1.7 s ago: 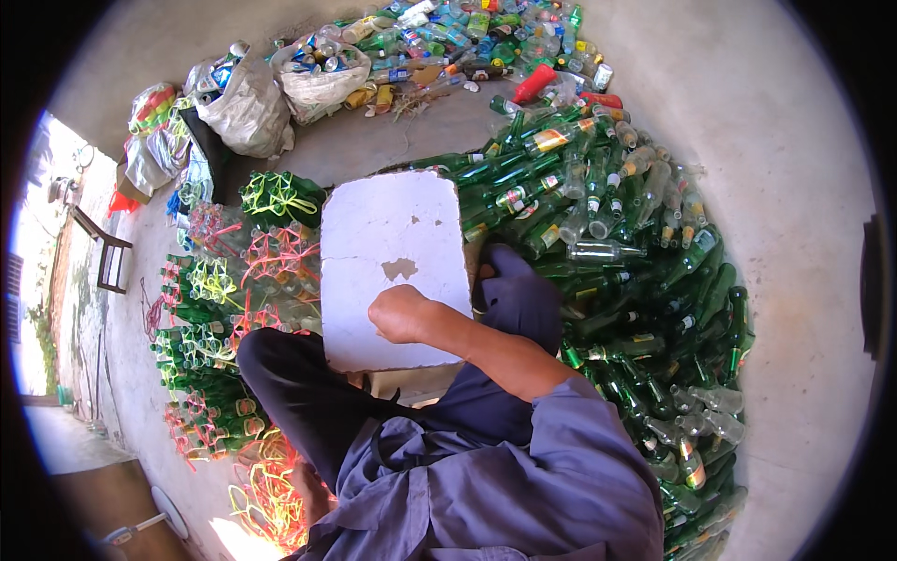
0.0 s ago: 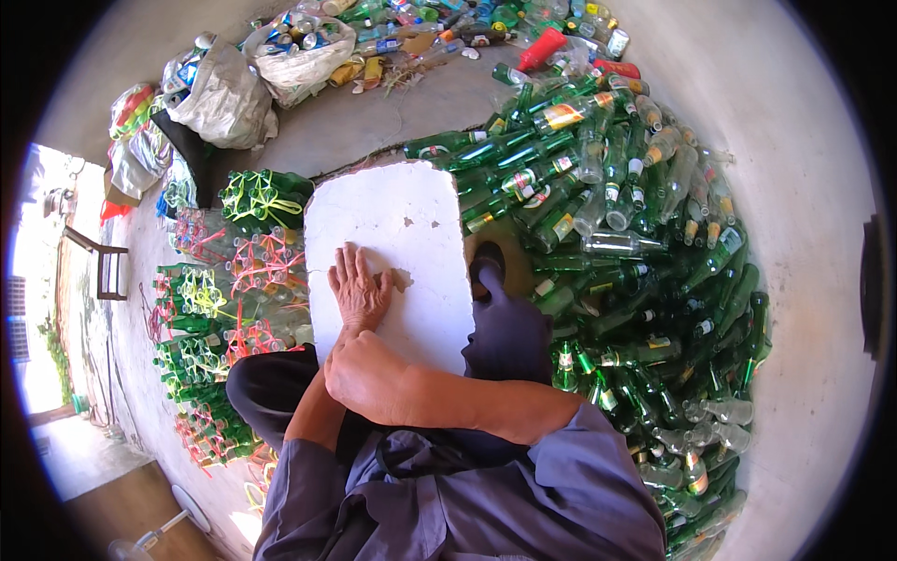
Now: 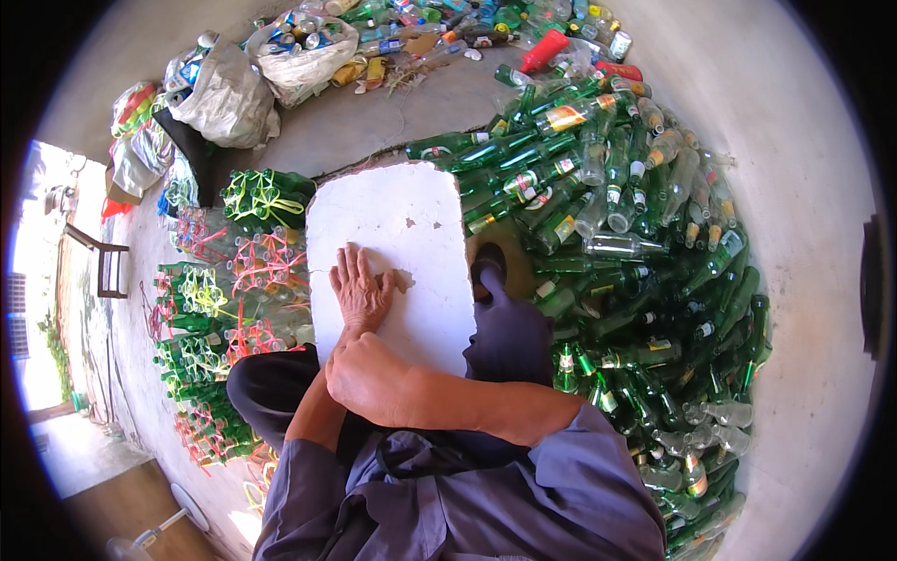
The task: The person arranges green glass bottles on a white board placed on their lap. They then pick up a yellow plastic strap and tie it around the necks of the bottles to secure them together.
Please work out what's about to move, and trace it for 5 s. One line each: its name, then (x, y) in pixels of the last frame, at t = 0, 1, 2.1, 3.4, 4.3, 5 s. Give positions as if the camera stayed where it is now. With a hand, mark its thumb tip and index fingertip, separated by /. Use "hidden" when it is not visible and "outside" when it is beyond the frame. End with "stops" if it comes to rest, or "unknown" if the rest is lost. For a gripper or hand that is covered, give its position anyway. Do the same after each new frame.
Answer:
green glass bottle with white neck label: hidden hidden (496, 221) (393, 157) (311, 244) (316, 242)
left hand: (386, 274)/(360, 249) (391, 278)/(364, 254) (396, 284)/(367, 257) (400, 278)/(381, 256) (423, 292)/(418, 265) (421, 294)/(406, 261)
right hand: (359, 389)/(350, 377) (489, 221)/(489, 226) (500, 209)/(504, 216) (400, 189)/(409, 155) (327, 272)/(323, 225) (484, 145)/(478, 140)

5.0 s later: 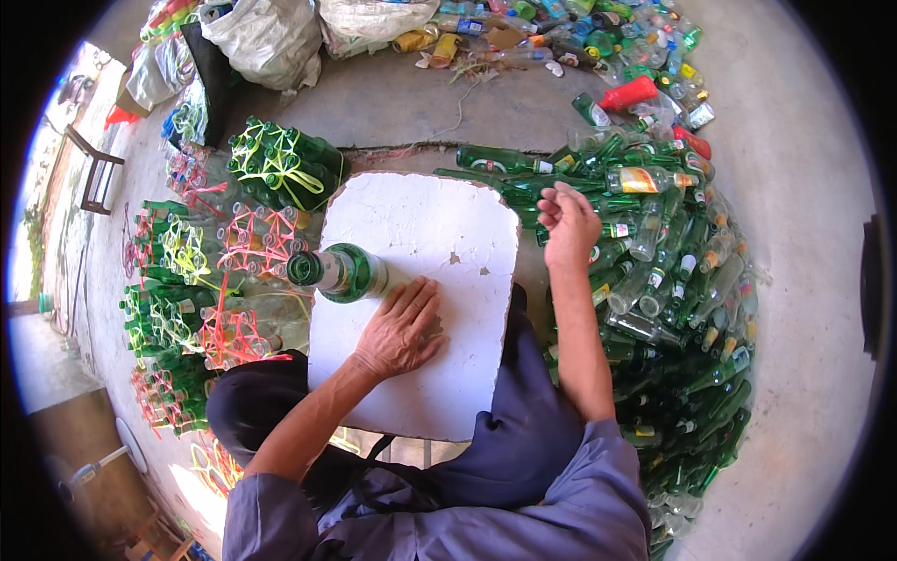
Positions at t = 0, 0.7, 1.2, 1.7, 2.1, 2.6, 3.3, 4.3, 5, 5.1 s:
green glass bottle: (491, 182) (491, 182) (483, 183) (487, 194) (526, 229) (570, 196) (401, 247) (406, 260) stops
green glass bottle: hidden hidden hidden hidden hidden hidden hidden (517, 220) (481, 207) (482, 209)
left hand: (441, 337)/(434, 296) (439, 344)/(435, 300) (438, 344)/(435, 300) (437, 344)/(434, 300) (439, 343)/(436, 299) (439, 337)/(437, 297) (434, 336)/(437, 318) (428, 334)/(438, 309) (427, 336)/(436, 318) (426, 336)/(435, 318)
right hand: (562, 193)/(556, 185) (544, 209)/(536, 221) (534, 208)/(524, 214) (533, 219)/(533, 225) (535, 227)/(535, 231) (576, 215)/(591, 199) (415, 280)/(432, 237) (533, 215)/(532, 209) (520, 232)/(522, 230) (513, 237)/(514, 236)

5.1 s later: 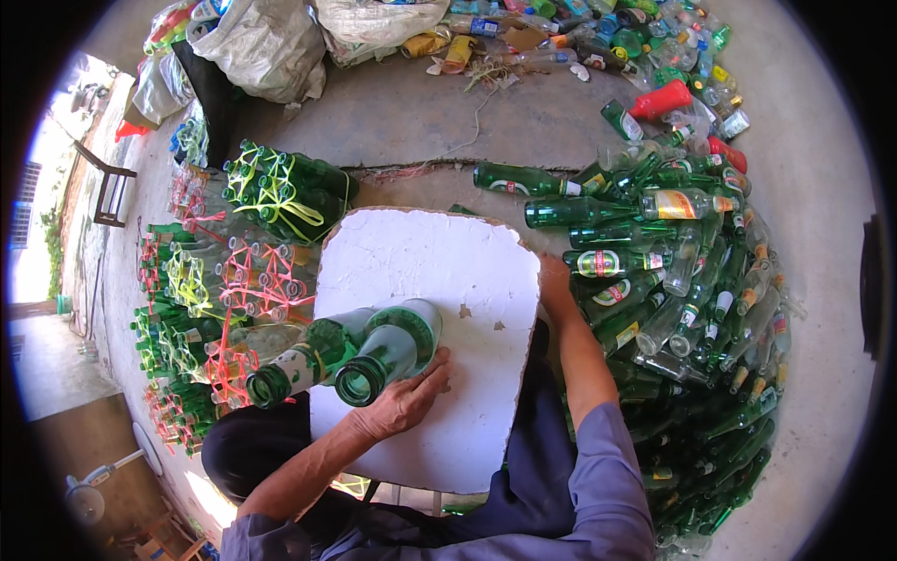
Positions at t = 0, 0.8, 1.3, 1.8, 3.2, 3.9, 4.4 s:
green glass bottle: (505, 231) (567, 285) (594, 336) (455, 427) (485, 346) (480, 340) (475, 349)
left hand: (434, 388)/(444, 371) (437, 379)/(449, 358) (442, 379)/(450, 359) (444, 381)/(449, 360) (453, 415)/(448, 371) stops
right hand: (537, 263)/(538, 262) (577, 289)/(585, 294) (648, 312)/(660, 313) (542, 354)/(570, 347) (476, 354)/(490, 306) (518, 316)/(506, 291) (621, 233)/(630, 217)

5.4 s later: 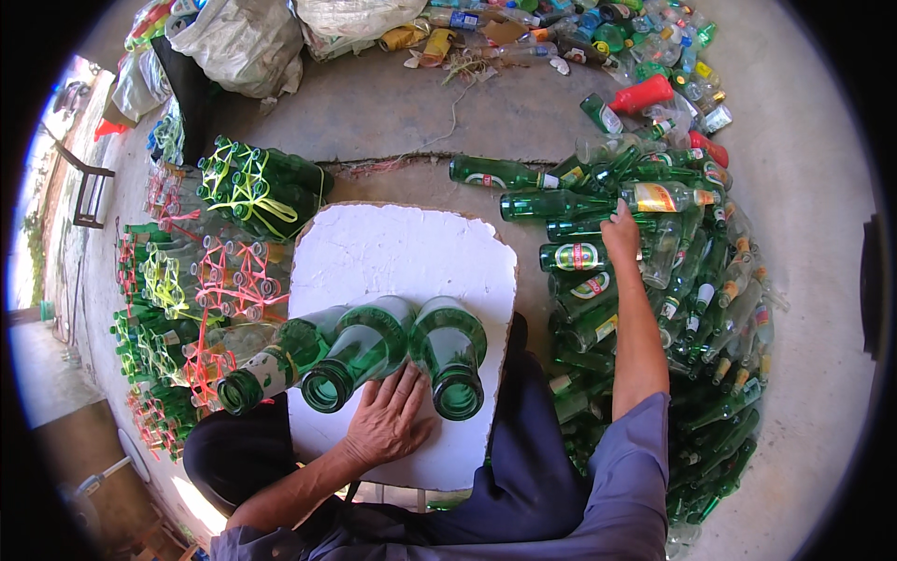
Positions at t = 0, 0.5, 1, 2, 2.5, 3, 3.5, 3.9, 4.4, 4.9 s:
green glass bottle: (551, 206) (547, 206) (539, 217) (543, 340) (495, 499) (315, 543) (284, 467) (299, 444) (309, 434) (309, 434)
left hand: (428, 425)/(420, 377) (427, 429)/(418, 380) (428, 426)/(420, 379) (432, 410)/(430, 372) (436, 411)/(445, 386) (437, 419)/(448, 392) (439, 416)/(455, 394) (434, 417)/(450, 394) (431, 417)/(442, 393) (429, 425)/(444, 401)
right hand: (605, 221)/(619, 200) (602, 223)/(612, 205) (590, 243)/(603, 234) (579, 314)/(595, 305) (579, 444)/(603, 427) (389, 511)/(394, 503) (307, 457)/(301, 435) (311, 452)/(310, 418) (449, 558)/(439, 512) (525, 234)/(532, 227)

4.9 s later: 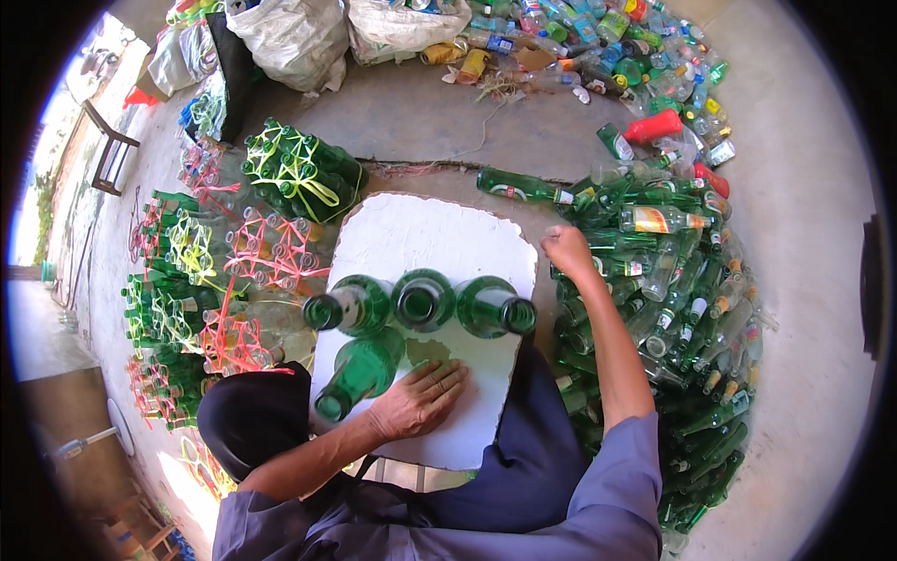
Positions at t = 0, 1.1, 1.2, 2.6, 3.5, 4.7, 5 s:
green glass bottle with white neck label: (521, 188) (514, 196) (513, 196) (508, 213) (505, 226) (536, 412) (480, 424)
left hand: (444, 405)/(461, 381) (430, 420)/(442, 403) (429, 422)/(440, 404) (437, 413)/(454, 389) (445, 404)/(461, 378) (451, 395)/(465, 368) (451, 395)/(464, 370)
right hand: (541, 242)/(547, 237) (554, 233)/(555, 228) (554, 233)/(554, 227) (523, 246)/(539, 246) (528, 271)/(541, 274) (571, 429)/(598, 411) (507, 434)/(539, 424)

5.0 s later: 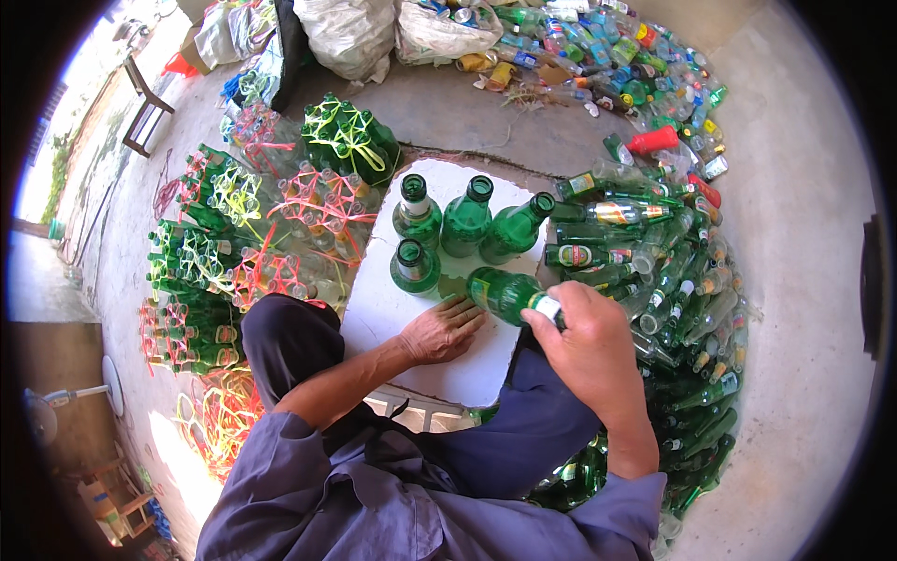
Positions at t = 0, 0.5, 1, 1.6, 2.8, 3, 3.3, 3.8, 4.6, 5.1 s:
green glass bottle with white neck label: (513, 297) (469, 269) stops
green glass bottle: (572, 213) (572, 213) (572, 213) (572, 213) (557, 208) (562, 201) (566, 198) (561, 227) (587, 280) (583, 300)
left hand: (469, 337)/(482, 313) (463, 341)/(476, 324) (463, 338)/(479, 316) (460, 341)/(477, 318) (430, 329)/(459, 329) (432, 325)/(461, 325) (458, 347)/(476, 324) (462, 342)/(478, 318) (464, 337)/(482, 313) (465, 335)/(482, 311)
right hand: (532, 317)/(558, 304) (460, 281)/(487, 263) (521, 305)/(526, 277) (534, 264)/(541, 263) (507, 220)/(511, 219) (512, 218)/(515, 216) (527, 220)/(530, 214) (552, 229)/(560, 224) (593, 281)/(599, 277) (592, 301)/(603, 289)

